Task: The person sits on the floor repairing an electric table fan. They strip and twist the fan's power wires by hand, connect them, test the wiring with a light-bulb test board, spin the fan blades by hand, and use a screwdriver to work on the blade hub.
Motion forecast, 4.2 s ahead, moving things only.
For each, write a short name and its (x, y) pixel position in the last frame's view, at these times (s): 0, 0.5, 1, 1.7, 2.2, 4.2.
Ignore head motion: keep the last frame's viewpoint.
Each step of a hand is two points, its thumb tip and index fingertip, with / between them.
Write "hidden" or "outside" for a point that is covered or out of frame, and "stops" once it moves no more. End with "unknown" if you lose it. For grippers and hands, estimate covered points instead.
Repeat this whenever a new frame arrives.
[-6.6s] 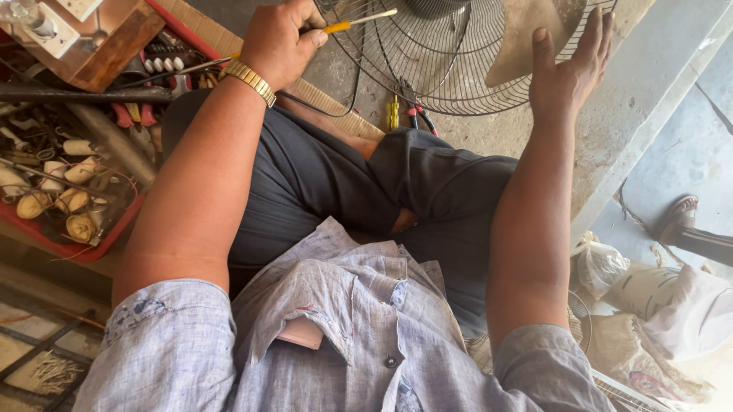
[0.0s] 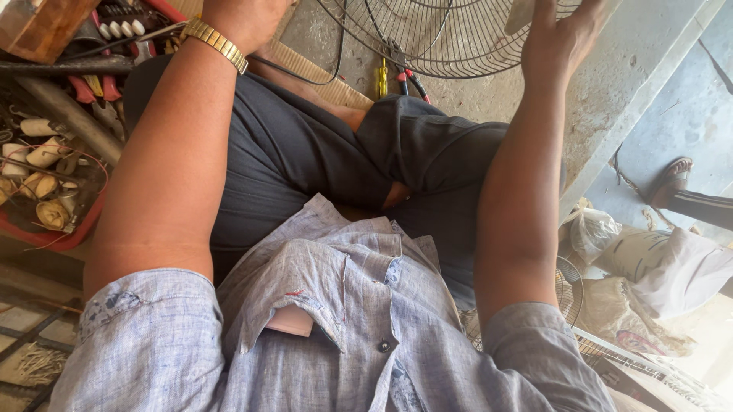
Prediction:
beige metal fan blade assembly: (521, 14) (511, 20) (474, 9) outside outside outside
right hand: outside (522, 17)/(531, 10) (542, 5)/outside outside outside outside

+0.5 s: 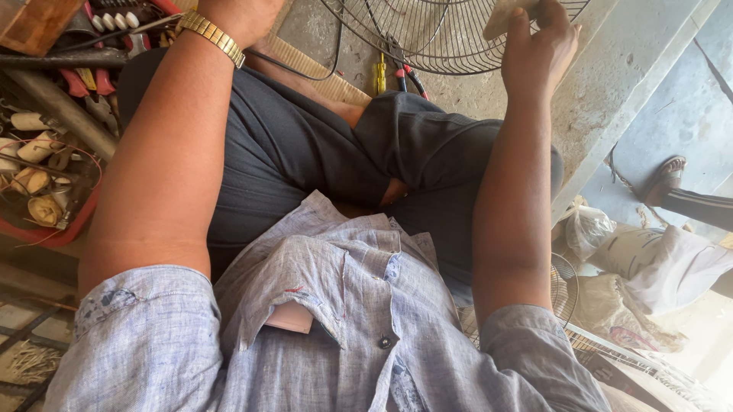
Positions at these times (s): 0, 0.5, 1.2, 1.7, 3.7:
beige metal fan blade assembly: (510, 16) (473, 4) outside outside outside
right hand: (521, 13)/(530, 6) (542, 1)/outside outside outside outside

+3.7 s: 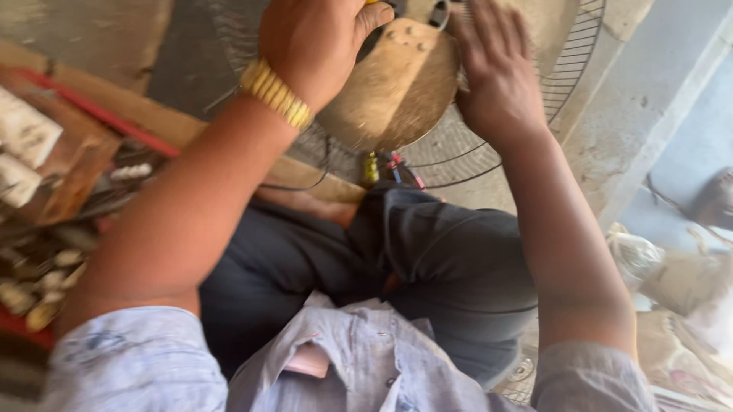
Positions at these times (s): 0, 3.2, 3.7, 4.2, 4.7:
yellow-handled screwdriver-like tool: hidden hidden hidden (302, 124) (256, 43)
beige metal fan blade assembly: (401, 63) hidden hidden (457, 69) (404, 39)

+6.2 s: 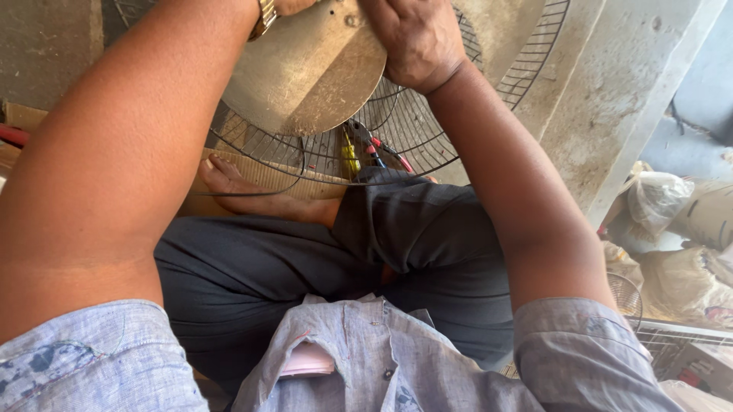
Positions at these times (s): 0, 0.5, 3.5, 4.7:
yellow-handled screwdriver-like tool: hidden (197, 67) hidden outside
beige metal fan blade assembly: hidden (320, 59) (409, 129) (340, 47)

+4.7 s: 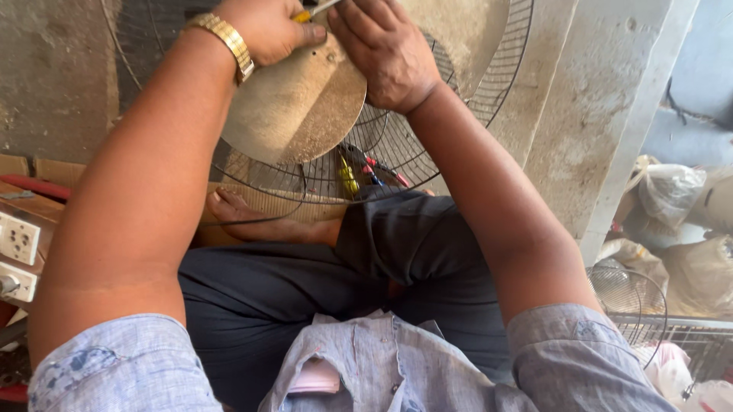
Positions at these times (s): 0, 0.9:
yellow-handled screwdriver-like tool: (304, 16) (211, 51)
beige metal fan blade assembly: (326, 74) (315, 86)
left hand: (325, 37)/(303, 34) (244, 73)/(221, 55)
right hand: (348, 66)/(337, 12) (391, 65)/outside

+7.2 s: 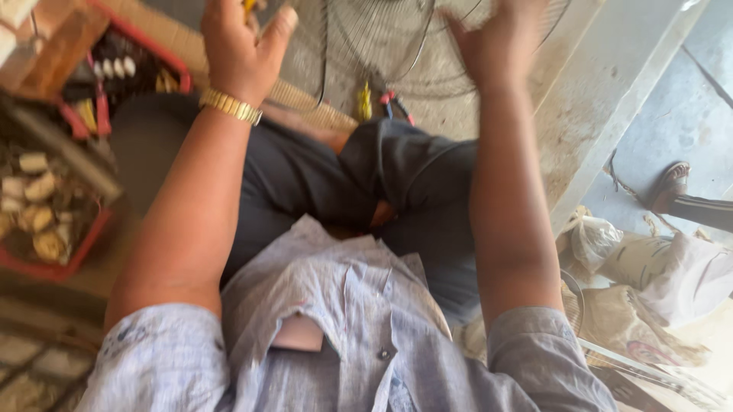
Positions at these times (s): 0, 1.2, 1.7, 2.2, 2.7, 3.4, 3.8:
yellow-handled screwdriver-like tool: (249, 6) hidden hidden hidden outside outside outside
beige metal fan blade assembly: hidden outside outside outside outside (430, 3) (441, 17)
left hand: (285, 12)/(261, 5) outside unknown
right hand: (445, 19)/outside outside outside outside (452, 23)/(452, 20) (465, 12)/outside (465, 11)/outside

